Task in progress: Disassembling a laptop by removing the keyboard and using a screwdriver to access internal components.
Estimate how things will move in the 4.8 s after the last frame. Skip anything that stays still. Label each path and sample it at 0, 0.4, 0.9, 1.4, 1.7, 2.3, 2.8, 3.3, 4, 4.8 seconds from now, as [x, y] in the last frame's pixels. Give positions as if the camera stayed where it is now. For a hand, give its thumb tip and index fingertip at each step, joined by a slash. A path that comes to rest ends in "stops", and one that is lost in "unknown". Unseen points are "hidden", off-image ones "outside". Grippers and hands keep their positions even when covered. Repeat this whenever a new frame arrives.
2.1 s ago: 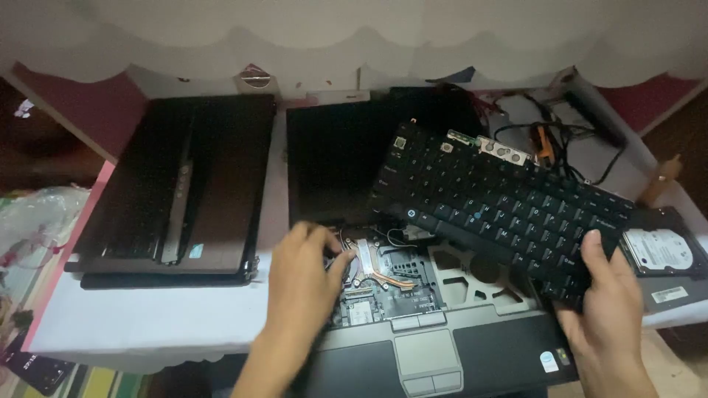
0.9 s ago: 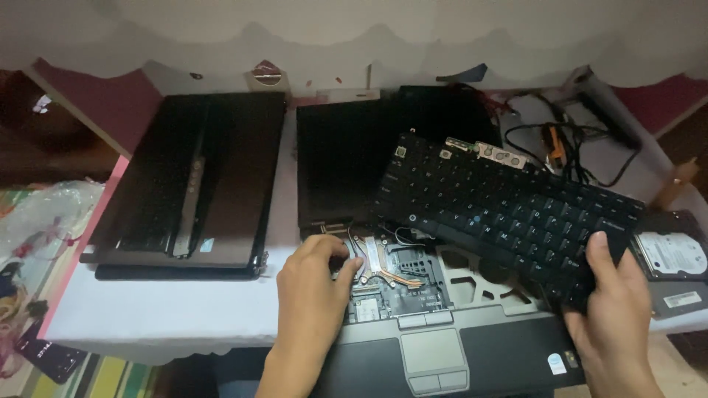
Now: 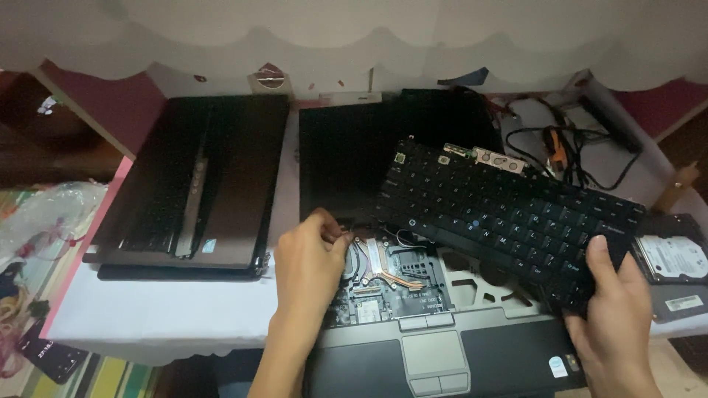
black laptop keyboard: [507, 221] [506, 222] [508, 221] [520, 211] [518, 212] [519, 214] [519, 217] stops
left hand: [352, 237]/[338, 239] [350, 236]/[337, 238] [355, 234]/[338, 238] [408, 277]/[408, 232] [410, 285]/[402, 238] [319, 318]/[324, 292] [332, 316]/[326, 297] [328, 306]/[329, 311] [333, 306]/[331, 313] [325, 298]/[315, 296]
right hand: [600, 238]/[591, 219] [600, 237]/[592, 219] [599, 237]/[589, 221] [615, 238]/[610, 219] [614, 240]/[608, 217] [612, 238]/[607, 215] [612, 242]/[608, 218] [612, 240]/[605, 217] [608, 241]/[602, 218] [605, 241]/[599, 217]

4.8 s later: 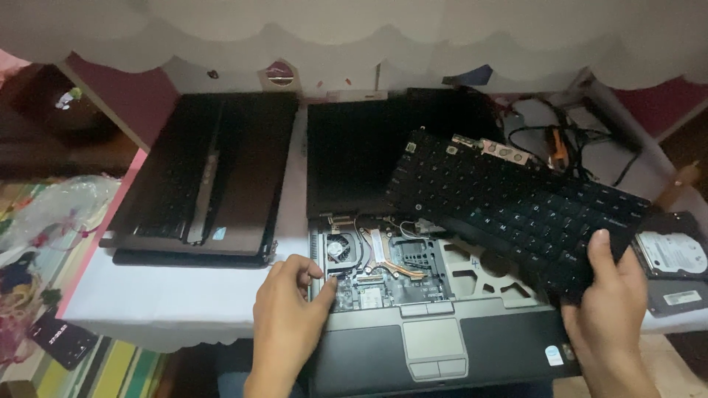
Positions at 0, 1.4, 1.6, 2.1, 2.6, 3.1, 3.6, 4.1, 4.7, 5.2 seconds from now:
black laptop keyboard: [514, 212] [513, 212] [512, 214] [467, 239] [432, 252] [429, 253] [425, 254] [428, 257] stops
left hand: [330, 283]/[321, 281] [329, 284]/[318, 289] [336, 286]/[327, 290] [321, 240]/[309, 212] [335, 258]/[328, 249] [336, 268]/[326, 259] [337, 272]/[316, 273] [340, 270]/[322, 272] [370, 268]/[357, 229] [395, 270]/[376, 229]
right hand: [602, 231]/[597, 209] [604, 233]/[594, 213] [601, 233]/[592, 212] [574, 227]/[558, 217] [517, 236]/[519, 215] [510, 242]/[513, 226] [500, 245]/[523, 231] [497, 247]/[519, 230] [495, 245]/[515, 212] [473, 225]/[514, 209]

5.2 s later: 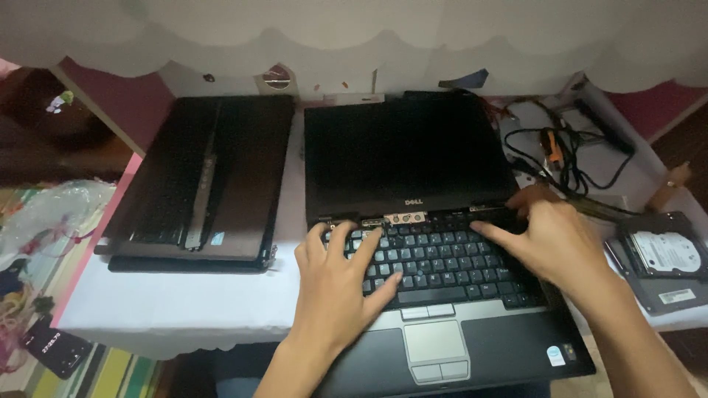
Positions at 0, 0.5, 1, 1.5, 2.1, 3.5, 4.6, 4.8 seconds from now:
blue-handled screwdriver: hidden hidden [587, 250] [587, 250] [587, 250] [590, 222] [525, 170] [420, 134]
open Dell laptop: [418, 229] [418, 229] [418, 229] [418, 229] [418, 229] [418, 229] [436, 228] [432, 225]
left hand: [397, 274]/[376, 233] [408, 275]/[381, 234] [437, 280]/[408, 234] [446, 277]/[408, 227] [446, 286]/[410, 233] [424, 287]/[397, 237] [355, 218]/[340, 195] [282, 154]/[274, 122]
right hand: [473, 228]/[512, 211] [470, 224]/[511, 214] [487, 233]/[488, 216] [475, 238]/[492, 224] [443, 247]/[430, 223] [592, 243]/[586, 243] [531, 196]/[538, 201] [441, 174]/[438, 129]

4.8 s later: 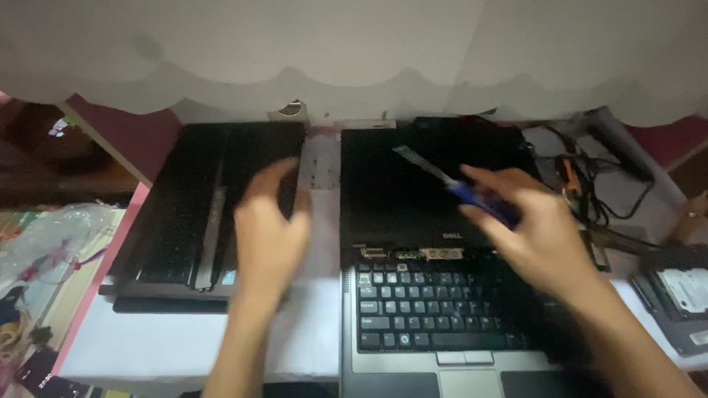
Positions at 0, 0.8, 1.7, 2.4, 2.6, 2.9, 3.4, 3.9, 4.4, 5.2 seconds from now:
blue-handled screwdriver: [462, 191] [338, 122] [329, 123] [419, 136] [441, 145] [467, 152] [482, 154] [476, 155] stops
tiny screw: hidden hidden [324, 163] [363, 164] [380, 169] [393, 171] [404, 172] stops
left hand: [301, 194]/[294, 160] [296, 162]/[299, 154] [320, 168]/[325, 159] [357, 164]/[362, 160] [369, 167]/[378, 163] [374, 163]/[380, 154] [391, 175]/[396, 166] [384, 169]/[393, 162] [392, 178]/[395, 165] [395, 176]/[394, 159]
right hand: [469, 216]/[464, 168] [345, 137]/[353, 128] [349, 128]/[356, 129] [456, 140]/[450, 135] [473, 151]/[470, 144] [499, 157]/[494, 150] [516, 159]/[510, 155] [511, 162]/[507, 156] [507, 169]/[504, 158] [504, 171]/[503, 161]

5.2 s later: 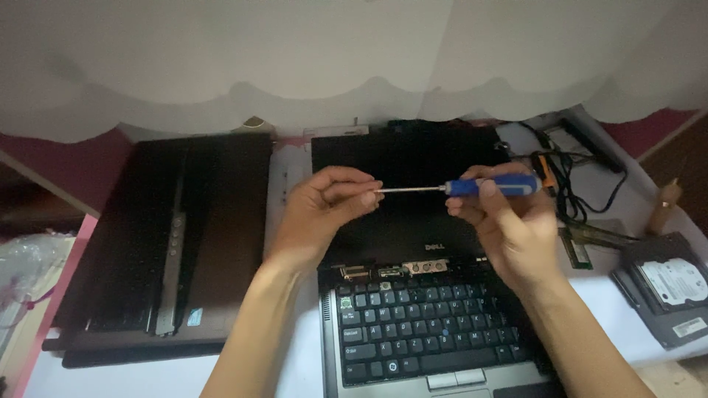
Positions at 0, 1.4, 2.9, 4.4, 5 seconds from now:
blue-handled screwdriver: [460, 188] [445, 187] [322, 173] [408, 185] [421, 187]
tiny screw: hidden hidden hidden [326, 181] [344, 192]
left hand: [372, 196]/[369, 176] [270, 183]/[274, 175] [264, 186]/[266, 173] [313, 186]/[327, 178] [339, 194]/[345, 188]
right hand: [487, 184]/[485, 172] [475, 184]/[471, 185] [324, 178]/[321, 164] [440, 185]/[424, 172] [449, 179]/[432, 174]

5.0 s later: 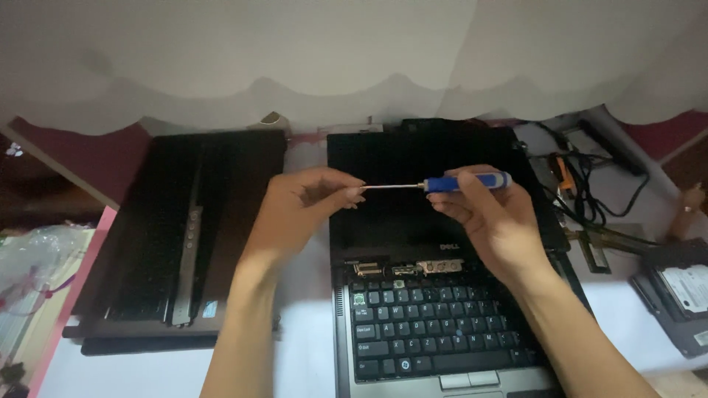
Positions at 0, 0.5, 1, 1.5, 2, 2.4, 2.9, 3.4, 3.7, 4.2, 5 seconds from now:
blue-handled screwdriver: [438, 185] [440, 184] [449, 213] [392, 248] [398, 243] [405, 238] [395, 243] [384, 243] [371, 247] [351, 250] [366, 242]
tiny screw: [362, 188] [364, 189] [376, 252] [353, 293] [353, 291] [351, 290] [356, 287] [353, 289] hidden hidden hidden
left hand: [357, 189]/[362, 185] [370, 207]/[366, 165] [405, 351]/[376, 300] [403, 356]/[379, 306] [411, 351]/[374, 315] [416, 326]/[373, 281] [408, 327]/[362, 293] [402, 331]/[361, 295] [401, 332]/[361, 298] [403, 331]/[363, 298] [373, 289]/[339, 202]
right hand: [467, 177]/[450, 172] [471, 170]/[457, 179] [464, 185]/[455, 194] [378, 243]/[382, 242] [385, 238]/[389, 237] [393, 226]/[401, 228] [382, 239]/[386, 236] [368, 243]/[378, 239] [350, 254]/[365, 247] [336, 270]/[340, 236] [342, 271]/[365, 228]

